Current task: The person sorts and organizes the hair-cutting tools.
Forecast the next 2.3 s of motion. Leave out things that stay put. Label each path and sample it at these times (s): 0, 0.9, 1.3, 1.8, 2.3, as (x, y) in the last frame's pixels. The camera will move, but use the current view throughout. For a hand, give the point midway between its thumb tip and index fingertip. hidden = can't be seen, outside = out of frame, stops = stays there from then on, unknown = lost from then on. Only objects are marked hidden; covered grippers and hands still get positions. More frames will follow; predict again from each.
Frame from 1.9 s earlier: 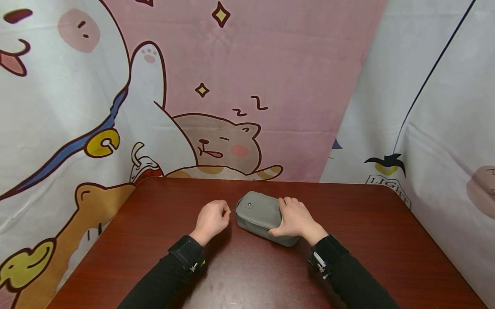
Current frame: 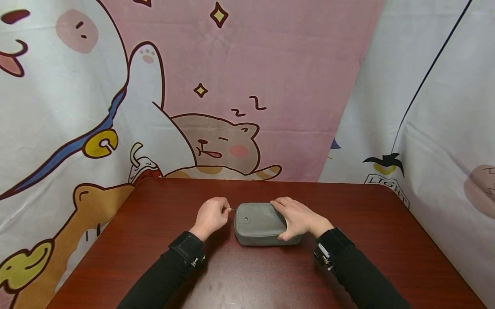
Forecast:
left hand: (232, 212) (236, 204) (239, 202) (244, 202) unknown

